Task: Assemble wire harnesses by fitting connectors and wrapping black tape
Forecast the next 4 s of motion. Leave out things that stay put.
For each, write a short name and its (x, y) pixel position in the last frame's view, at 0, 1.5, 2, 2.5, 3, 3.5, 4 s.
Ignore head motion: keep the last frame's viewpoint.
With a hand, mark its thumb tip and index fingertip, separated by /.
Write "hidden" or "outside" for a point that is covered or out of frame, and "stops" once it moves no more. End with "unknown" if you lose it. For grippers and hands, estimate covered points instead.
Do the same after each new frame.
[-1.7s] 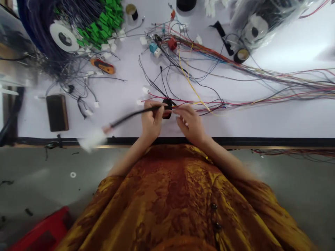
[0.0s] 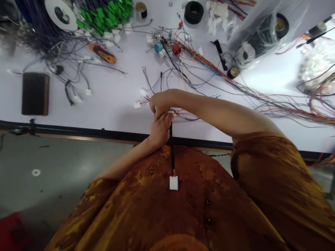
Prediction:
black-taped wire harness with white connectors: (171, 116) (166, 105) (169, 110) (166, 111) (170, 110) (170, 110) (168, 108)
left hand: (170, 121)/(175, 118) (169, 106)/(167, 109) (166, 113)/(167, 110) (115, 107)/(117, 106) (139, 109)/(142, 105) (165, 95)/(161, 92) (169, 106)/(164, 107)
right hand: (151, 109)/(153, 108) (168, 137)/(167, 141) (239, 119)/(248, 119) (172, 116)/(168, 115) (176, 107)/(174, 109) (179, 108)/(177, 110) (189, 91)/(187, 107)

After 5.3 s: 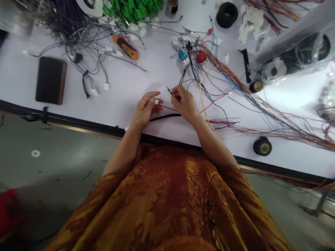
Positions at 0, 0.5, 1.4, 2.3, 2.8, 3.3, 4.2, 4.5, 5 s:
black-taped wire harness with white connectors: (181, 115) (181, 116) (177, 118) (172, 122) (174, 122) (175, 123) (171, 123) (171, 123) (184, 123)
left hand: (157, 96)/(158, 95) (155, 90)/(157, 99) (159, 96)/(159, 103) (158, 94)/(159, 104) (160, 97)/(162, 106) (159, 97)/(161, 105) (163, 98)/(162, 107) (161, 98)/(162, 106) (167, 109)/(161, 113)
right hand: (172, 98)/(171, 97) (166, 97)/(167, 101) (165, 105)/(167, 109) (165, 107)/(165, 112) (166, 106)/(167, 111) (166, 106)/(168, 112) (165, 107)/(168, 113) (166, 107)/(166, 112) (202, 90)/(196, 87)

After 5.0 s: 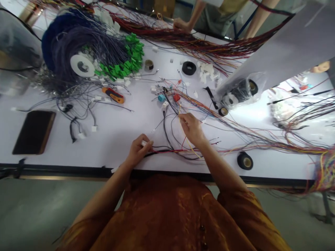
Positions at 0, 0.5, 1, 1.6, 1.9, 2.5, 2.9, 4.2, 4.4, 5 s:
multicolored wire bundle with blue connector: (199, 105) (199, 105) (199, 105) (199, 105) (200, 106) (194, 104) stops
left hand: (152, 142)/(148, 146) (152, 150)/(148, 155) (152, 149)/(146, 153) (150, 143)/(147, 147) (149, 143)/(147, 142) (189, 93)/(190, 94) (186, 65)/(183, 64) (158, 104)/(156, 99) (155, 102)/(157, 93) (149, 98)/(152, 97)
right hand: (180, 123)/(175, 120) (185, 94)/(182, 87) (195, 115)/(197, 108) (205, 127)/(200, 124) (229, 128)/(225, 127) (211, 114)/(207, 114) (212, 114)/(208, 116) (213, 114)/(211, 114) stops

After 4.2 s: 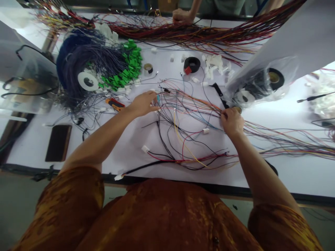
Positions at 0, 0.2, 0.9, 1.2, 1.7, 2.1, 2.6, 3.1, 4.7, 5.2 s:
left hand: (158, 109)/(156, 104) (154, 108)/(157, 98) (147, 105)/(151, 103) (149, 107)/(158, 105) (160, 102)/(162, 103) (162, 106)/(162, 111) (169, 110)/(166, 112) (170, 112)/(165, 112) (171, 106)/(167, 103) (172, 108)/(169, 103)
right hand: (222, 115)/(221, 114) (222, 115)/(221, 114) (222, 115)/(221, 114) (222, 115)/(221, 114) (222, 115)/(221, 114) (224, 116)/(221, 114) (258, 140)/(252, 139) (217, 120)/(210, 118) outside (285, 136)/(278, 134)

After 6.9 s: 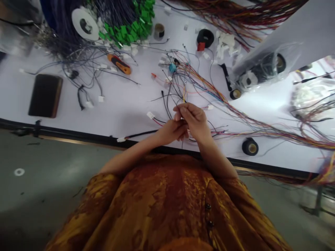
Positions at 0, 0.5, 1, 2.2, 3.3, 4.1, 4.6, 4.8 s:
black-taped wire harness with white connectors: (160, 130) (168, 130) (169, 131) (168, 132) (168, 134) (167, 131) (175, 120) (172, 118)
thin black wire: (183, 129) (173, 129) (173, 126) (169, 129) (170, 132) (171, 129) (197, 126) (205, 119)
left hand: (188, 127)/(185, 133) (151, 123)/(151, 119) (151, 115)/(149, 116) (153, 118)/(151, 118) (156, 121)/(154, 121) (156, 120)/(154, 115) (150, 106)/(150, 107) (153, 108)/(149, 107)
right hand: (186, 105)/(179, 107) (157, 114)/(158, 117) (164, 117)/(165, 121) (162, 121)/(164, 125) (160, 122)/(161, 125) (158, 117)/(160, 121) (226, 126)/(223, 128) (255, 123)/(252, 123)

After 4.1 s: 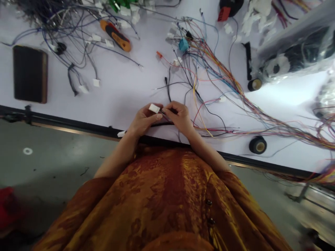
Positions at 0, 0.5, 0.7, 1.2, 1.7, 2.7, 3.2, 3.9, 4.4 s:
black tape roll: (258, 145) (258, 145) (258, 145) (256, 148) (180, 94) (178, 114) (167, 115) (187, 104) (179, 120)
black-taped wire harness with white connectors: (172, 123) (185, 112) (182, 111) (185, 112) (184, 113) (189, 118) (187, 120) (186, 116) (188, 120)
thin black wire: (177, 124) (205, 121) (214, 112) hidden hidden hidden hidden hidden hidden
left hand: (162, 113)/(159, 107) (154, 95)/(154, 96) (158, 98)/(153, 96) (159, 99)/(153, 97) (160, 97)/(157, 95) (167, 96)/(159, 94) (176, 107)/(169, 105) (167, 111)/(163, 108) (180, 100)/(176, 101)
right hand: (163, 109)/(165, 114) (240, 124)/(235, 125) (273, 121)/(268, 121) (255, 146)/(262, 145) (183, 84)/(179, 81) (177, 121)/(178, 103) (168, 119)/(174, 110) (192, 103)/(194, 99) (179, 129)/(182, 112)

